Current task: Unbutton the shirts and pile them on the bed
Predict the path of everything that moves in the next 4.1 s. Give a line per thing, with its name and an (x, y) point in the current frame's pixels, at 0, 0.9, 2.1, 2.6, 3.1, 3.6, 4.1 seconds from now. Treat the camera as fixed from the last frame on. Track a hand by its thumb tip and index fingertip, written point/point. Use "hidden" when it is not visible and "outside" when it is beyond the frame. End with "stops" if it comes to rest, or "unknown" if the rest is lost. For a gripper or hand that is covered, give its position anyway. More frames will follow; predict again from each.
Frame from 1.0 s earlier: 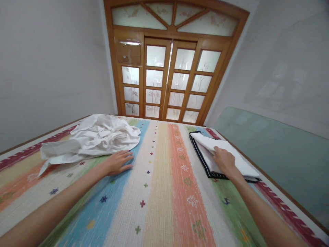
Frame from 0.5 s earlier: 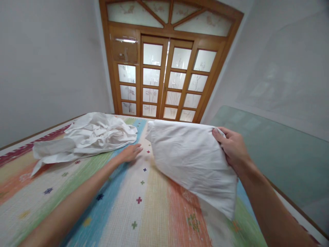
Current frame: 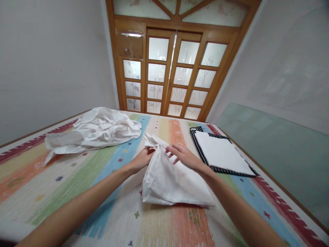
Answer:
white button-up shirt: (172, 178) (168, 179) (162, 180) (164, 140) (160, 163) (160, 168) (155, 139)
left hand: (161, 149)/(162, 147) (158, 144)/(154, 149) (152, 143)/(151, 146) (140, 115)/(140, 118) (143, 124)/(142, 129) (143, 136)/(155, 128) (146, 92)/(150, 88)
right hand: (168, 148)/(167, 153) (161, 146)/(162, 148) (164, 152)/(164, 145) (212, 131)/(210, 128) (186, 152)/(184, 151) (157, 134)/(158, 131) (178, 90)/(174, 90)

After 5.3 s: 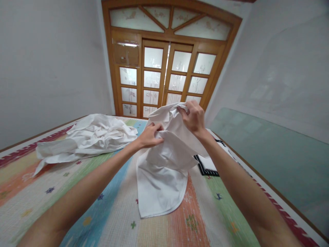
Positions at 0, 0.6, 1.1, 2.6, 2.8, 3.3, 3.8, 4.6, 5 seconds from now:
white button-up shirt: (166, 156) (159, 143) (156, 147) (151, 158) (152, 160) (155, 162) (155, 162) (154, 161) (154, 157)
left hand: (164, 139)/(163, 134) (128, 158)/(119, 160) (137, 133)/(137, 137) unknown
right hand: (181, 107)/(184, 111) (205, 102)/(207, 107) (182, 104)/(186, 99) (204, 137)/(200, 137) (197, 145)/(192, 145) (174, 154)/(169, 153) (167, 152)/(164, 149) (173, 148)/(171, 147) (159, 166)/(157, 164)

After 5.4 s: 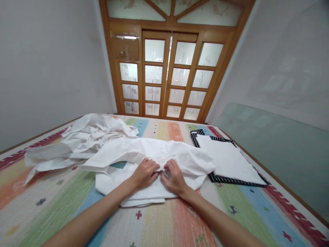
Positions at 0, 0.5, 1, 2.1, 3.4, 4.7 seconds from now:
left hand: (158, 172)/(159, 171) (159, 170)/(159, 173) (160, 168)/(159, 172) (159, 167)/(158, 171) (160, 172)/(162, 169) (152, 138)/(142, 141)
right hand: (164, 173)/(163, 171) (163, 174)/(162, 172) (165, 173)/(162, 176) (163, 169)/(163, 169) (163, 170)/(162, 174) (192, 139)/(186, 130)

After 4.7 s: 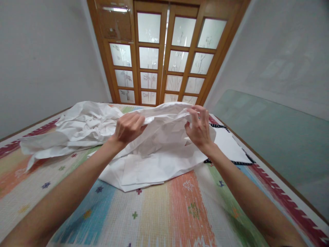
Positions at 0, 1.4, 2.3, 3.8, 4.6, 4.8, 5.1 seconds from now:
white button-up shirt: (157, 145) (142, 152) (144, 155) (145, 158) (145, 158) stops
right hand: (188, 124)/(182, 115) (165, 157)/(158, 155) (161, 129)/(164, 136) (157, 144)/(161, 145) (159, 149)/(165, 143) stops

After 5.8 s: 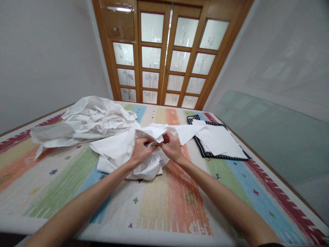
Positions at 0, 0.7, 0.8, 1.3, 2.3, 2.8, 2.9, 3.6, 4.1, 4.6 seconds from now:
white button-up shirt: (145, 151) (145, 151) (145, 151) (154, 142) (150, 158) (151, 163) stops
left hand: (157, 145)/(157, 144) (158, 146)/(157, 146) (158, 145)/(157, 145) (150, 125)/(151, 127) (139, 131)/(141, 135) (148, 155)/(152, 160) (147, 154)/(149, 159) (157, 141)/(155, 145) (156, 139)/(159, 143) (157, 144)/(157, 149)
right hand: (158, 141)/(161, 140) (157, 138)/(165, 136) (161, 134)/(168, 134) (198, 96)/(202, 98) (160, 132)/(161, 137) (155, 140)/(158, 143) (157, 138)/(160, 142) (157, 135)/(159, 140) (156, 134)/(158, 139) (155, 139)/(157, 143)

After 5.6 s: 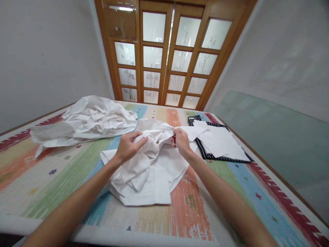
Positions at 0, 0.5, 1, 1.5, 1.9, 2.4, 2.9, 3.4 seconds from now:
left hand: (148, 138)/(146, 141) (145, 137)/(145, 137) (144, 151)/(146, 141) (158, 144)/(153, 147) (155, 146)/(153, 150) (157, 149)/(156, 153) (157, 152)/(158, 152) (157, 153)/(155, 153)
right hand: (172, 127)/(174, 134) (152, 139)/(157, 145) (156, 138)/(159, 144) (158, 138)/(161, 145) (154, 143)/(157, 147) (155, 148)/(159, 150) (155, 145)/(160, 150) (157, 149)/(158, 151)

